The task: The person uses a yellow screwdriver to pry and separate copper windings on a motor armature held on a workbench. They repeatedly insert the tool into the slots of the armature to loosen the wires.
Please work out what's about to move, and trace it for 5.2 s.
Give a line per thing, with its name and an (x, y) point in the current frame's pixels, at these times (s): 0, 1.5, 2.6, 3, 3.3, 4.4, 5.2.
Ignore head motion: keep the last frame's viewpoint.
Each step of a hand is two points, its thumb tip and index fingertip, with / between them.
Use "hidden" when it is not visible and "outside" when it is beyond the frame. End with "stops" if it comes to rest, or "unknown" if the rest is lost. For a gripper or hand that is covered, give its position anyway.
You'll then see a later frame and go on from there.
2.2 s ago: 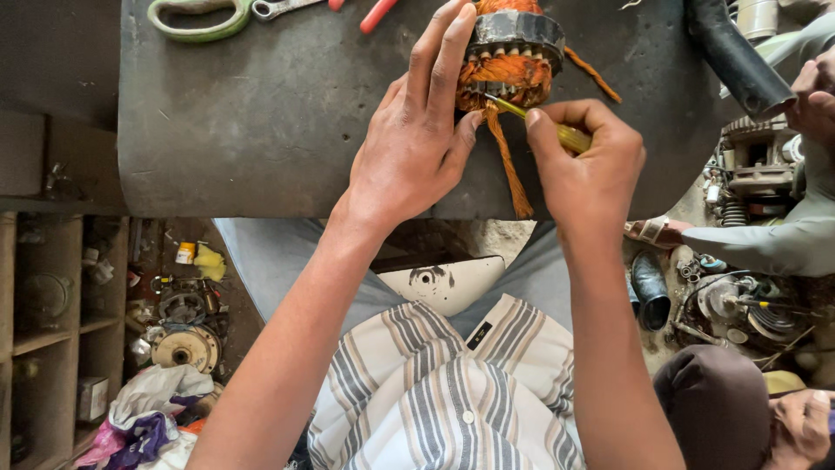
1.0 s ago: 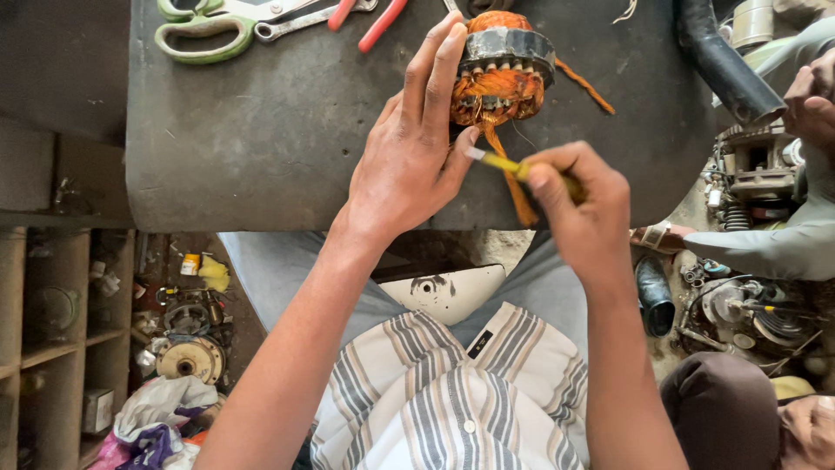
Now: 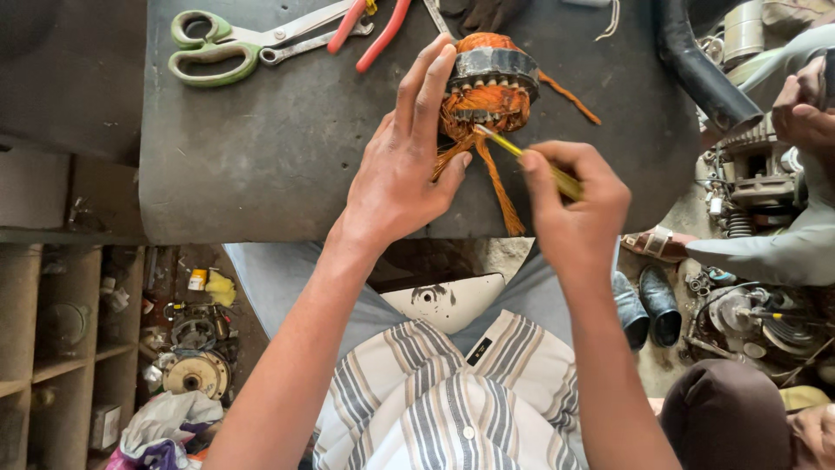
yellow screwdriver: (527, 159) (471, 175) (528, 160) (524, 148) (525, 145) (546, 144) (526, 151)
left hand: (461, 164)/(441, 55) (443, 155)/(437, 44) (465, 160)/(432, 60) (460, 165)/(429, 62) (458, 164)/(426, 62) (458, 161)/(430, 58) (465, 155)/(434, 55)
right hand: (530, 153)/(538, 151) (464, 133)/(471, 134) (513, 168)/(537, 152) (523, 149)/(530, 136) (521, 137)/(529, 134) (555, 132)/(549, 140) (534, 145)/(535, 143)

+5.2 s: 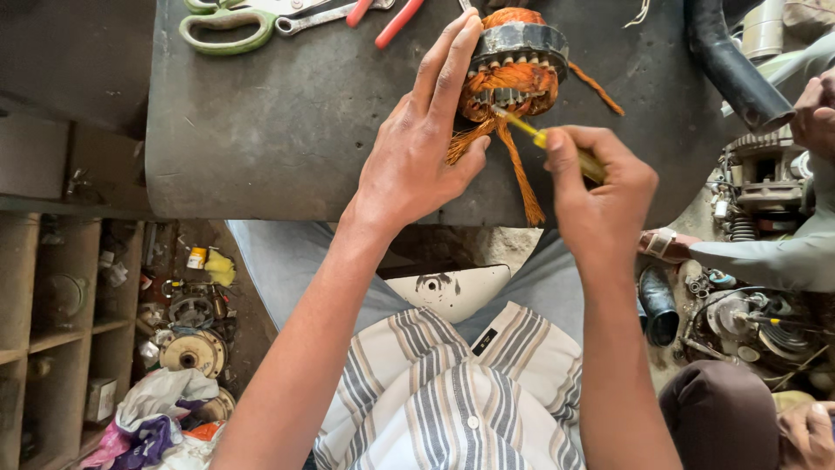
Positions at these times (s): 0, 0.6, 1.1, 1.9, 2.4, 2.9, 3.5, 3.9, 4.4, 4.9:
yellow screwdriver: (545, 141) (515, 162) (550, 172) (515, 189) (541, 137) (551, 137) (550, 137) (554, 137) (547, 140) (544, 141)
copper-wound motor armature: (514, 64) (513, 68) (513, 67) (510, 64) (513, 67) (515, 67) (515, 68) (525, 66) (528, 75) (528, 74)
left hand: (483, 142)/(463, 33) (479, 157)/(464, 36) (470, 128)/(461, 40) (469, 123)/(458, 34) (463, 136)/(462, 38) (463, 137)/(462, 39) (463, 138)/(464, 41) (463, 139)/(469, 51) (466, 140)/(479, 64) (465, 142)/(477, 66)
right hand: (555, 135)/(555, 134) (527, 157)/(527, 154) (564, 163)/(560, 165) (523, 183)/(522, 180) (546, 128)/(551, 127) (570, 126)/(553, 142) (564, 127)/(554, 138) (572, 127)/(561, 140) (564, 131)/(557, 140) (558, 133)/(552, 142)

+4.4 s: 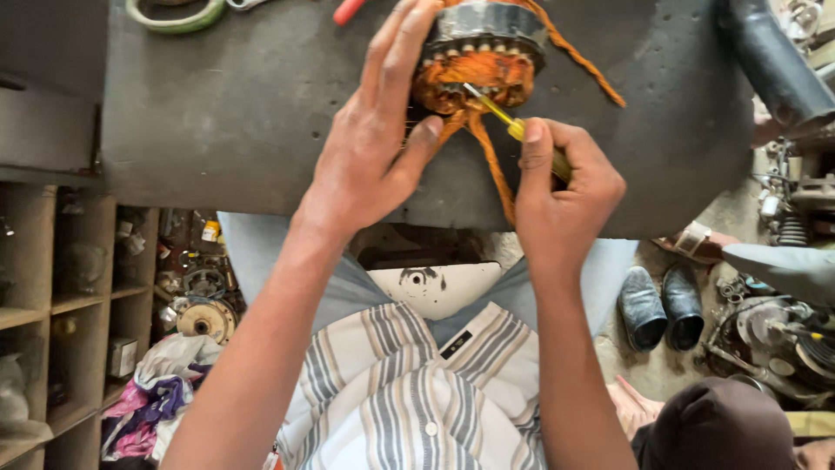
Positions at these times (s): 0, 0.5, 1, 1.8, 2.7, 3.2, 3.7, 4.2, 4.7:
yellow screwdriver: (518, 131) (512, 133) (512, 130) (507, 155) (528, 140) (503, 133) (496, 132) (503, 129) (486, 157)
copper-wound motor armature: (480, 52) (478, 51) (472, 47) (468, 48) (459, 52) (448, 53) stops
left hand: (418, 129)/(406, 40) (418, 133)/(401, 42) (419, 131)/(403, 26) (420, 128)/(404, 18) (425, 155)/(389, 12) (415, 155)/(381, 13) (414, 154)/(379, 17) (413, 155)/(383, 14) (406, 166)/(383, 10)
right hand: (536, 121)/(532, 131) (527, 124)/(524, 133) (526, 123)/(526, 131) (524, 149)/(512, 152) (543, 131)/(538, 135) (520, 120)/(510, 136) (504, 119)/(517, 122) (515, 121)/(523, 130) (495, 145)/(497, 152)

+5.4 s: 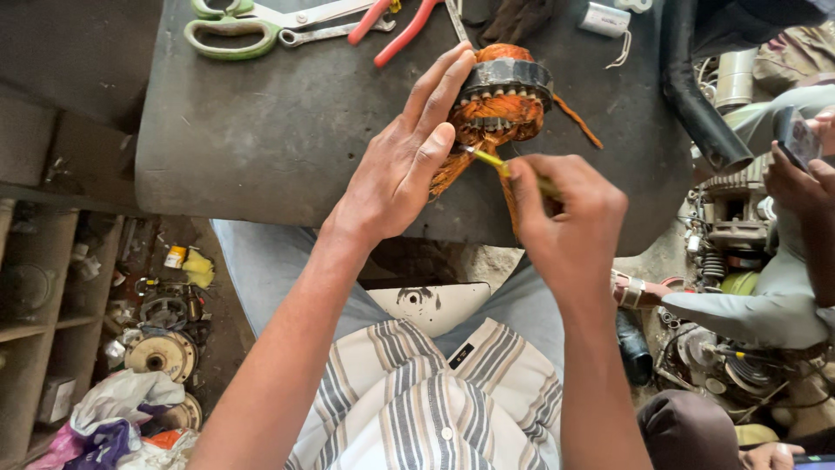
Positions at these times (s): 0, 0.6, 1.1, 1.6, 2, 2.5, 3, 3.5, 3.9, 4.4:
yellow screwdriver: (508, 168) (493, 215) (526, 158) (522, 150) (525, 161) (525, 170) (486, 210) (525, 147) (515, 151) (508, 173)
left hand: (447, 128)/(460, 61) (457, 155)/(451, 65) (454, 154)/(449, 64) (452, 155)/(451, 66) (453, 156)/(448, 62) (444, 159)/(455, 62) (465, 163)/(450, 63) stops
right hand: (518, 166)/(522, 162) (490, 213)/(494, 203) (531, 152)/(538, 146) (530, 136)/(541, 143) (542, 149)/(528, 168) (539, 165)/(530, 166) (491, 209)/(493, 202) (525, 142)/(536, 143) (513, 150)/(527, 145) (493, 155)/(501, 139)

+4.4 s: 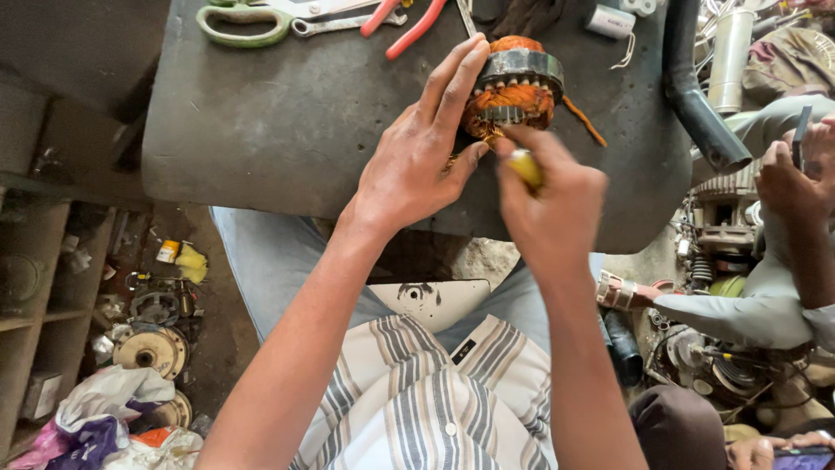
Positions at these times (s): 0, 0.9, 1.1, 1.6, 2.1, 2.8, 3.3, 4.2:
yellow screwdriver: (522, 163) (517, 185) (498, 206) (473, 263) (553, 165) (539, 148) (543, 153) (519, 191)
left hand: (481, 154)/(476, 50) (472, 156)/(467, 52) (473, 150)/(470, 54) (485, 170)/(473, 51) (471, 166)/(469, 52) (469, 163)/(474, 56) (469, 164)/(471, 56) (468, 173)/(477, 51)
right hand: (508, 145)/(516, 130) (505, 152)/(512, 147) (487, 169)/(493, 162) (457, 224)/(462, 220) (538, 157)/(557, 151) (528, 140)/(538, 133) (557, 142)/(544, 154) (512, 187)/(514, 176)

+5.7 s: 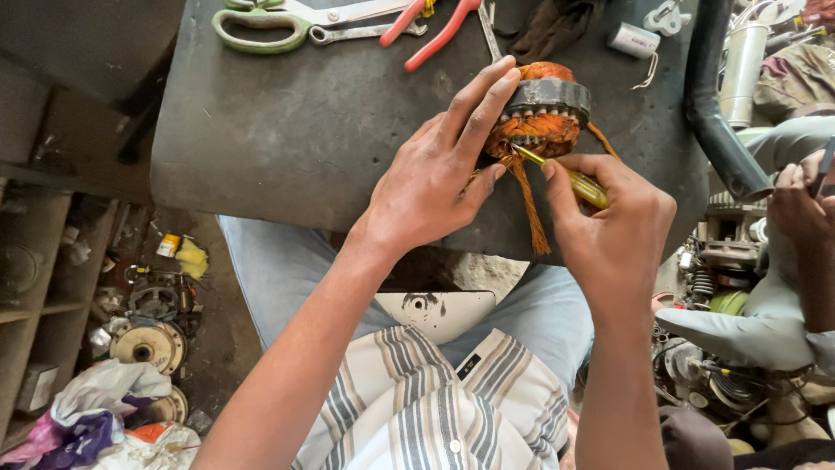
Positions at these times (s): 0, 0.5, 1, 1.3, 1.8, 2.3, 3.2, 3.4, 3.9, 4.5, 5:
yellow screwdriver: (558, 172) (554, 178) (564, 173) (550, 165) (562, 174) (519, 210) (551, 163) (546, 162) (557, 169) (552, 181) (537, 195)
left hand: (493, 176)/(504, 79) (496, 176)/(504, 76) (496, 175)/(503, 76) (497, 174)/(504, 76) (496, 175)/(501, 73) (501, 163)/(503, 76) (500, 172)/(501, 80) (497, 173)/(503, 77) (498, 171)/(499, 74) (494, 169)/(500, 73) (490, 160)/(505, 71)
right hand: (551, 166)/(564, 161) (568, 172)/(551, 191) (562, 173)/(573, 161) (553, 175)/(562, 165) (573, 175)/(567, 176) (525, 213)/(530, 202) (545, 164)/(556, 150) (538, 167)/(551, 159) (567, 166)/(560, 170) (562, 180)/(555, 174) (544, 197)/(547, 188)

